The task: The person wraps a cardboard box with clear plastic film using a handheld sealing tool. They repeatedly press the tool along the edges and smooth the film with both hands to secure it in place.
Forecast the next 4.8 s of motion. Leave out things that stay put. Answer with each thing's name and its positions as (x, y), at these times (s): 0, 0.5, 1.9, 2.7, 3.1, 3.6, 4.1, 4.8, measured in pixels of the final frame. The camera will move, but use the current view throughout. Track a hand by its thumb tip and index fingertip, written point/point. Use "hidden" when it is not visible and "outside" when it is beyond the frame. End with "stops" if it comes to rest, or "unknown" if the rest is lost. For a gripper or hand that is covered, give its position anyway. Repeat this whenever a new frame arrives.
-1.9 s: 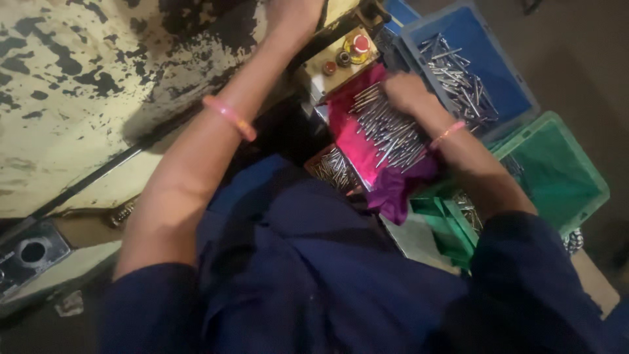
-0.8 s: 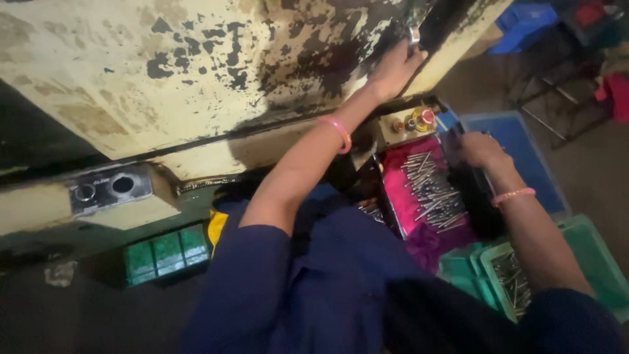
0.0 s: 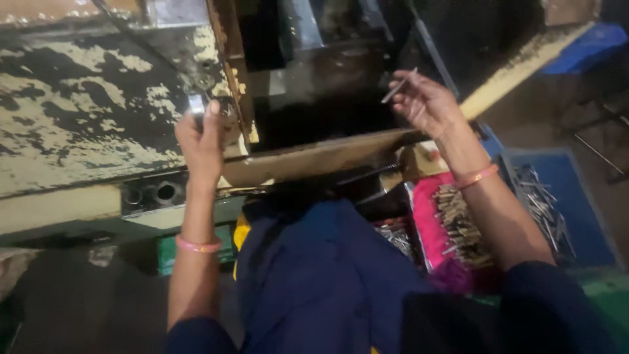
sliding machine door with peeling paint and plastic-covered cardboard panel: (108, 84) outside outside outside stops
small steel rod: (399, 86) (308, 20) outside hidden hidden hidden hidden outside
left hand: (217, 104)/(217, 128) (234, 113)/(235, 118) (231, 141)/(228, 135) (238, 138)/(227, 133) (129, 187)/(117, 195) (139, 227)/(139, 227) (144, 236)/(148, 227) (205, 162)/(190, 155)
right hand: (413, 75)/(398, 77) (302, 24)/(297, 29) outside outside outside outside outside (268, 4)/(275, 16)

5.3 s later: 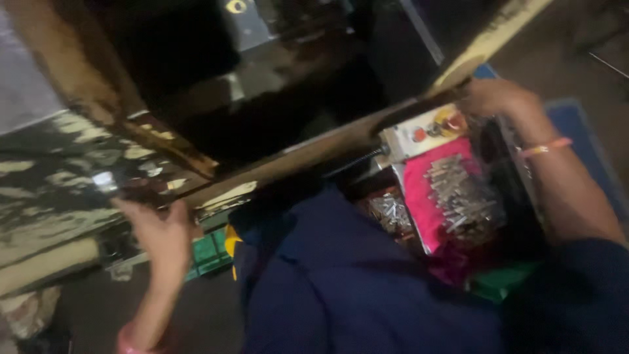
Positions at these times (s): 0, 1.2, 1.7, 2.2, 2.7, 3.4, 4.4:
sliding machine door with peeling paint and plastic-covered cardboard panel: (64, 128) (225, 88) (231, 76) (203, 6) stops
left hand: (183, 201)/(113, 195) (387, 98)/(380, 84) (423, 81)/(422, 69) (207, 86)/(192, 43) (170, 69)/(105, 15) (181, 80)/(118, 36) (170, 68)/(112, 21)
right hand: (459, 108)/(457, 105) (447, 167)/(420, 126) (446, 166)/(436, 147) (366, 66)/(364, 7) (314, 28)/outside outside outside

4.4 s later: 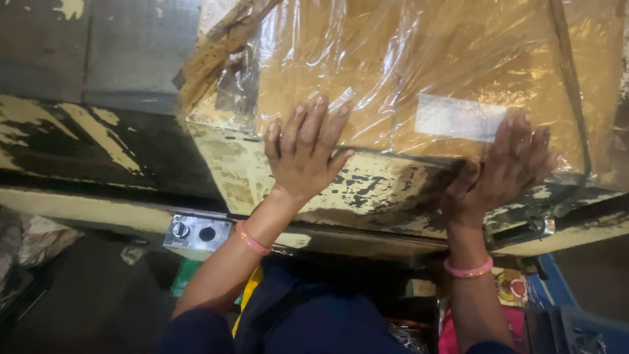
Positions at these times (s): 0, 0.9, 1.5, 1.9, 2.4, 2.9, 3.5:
left hand: (352, 147)/(342, 107) (331, 126)/(316, 73) (300, 104)/(298, 67) (297, 103)/(300, 66) (294, 105)/(296, 69) stops
right hand: (477, 159)/(504, 119) (495, 161)/(504, 124) (510, 137)/(524, 101) stops

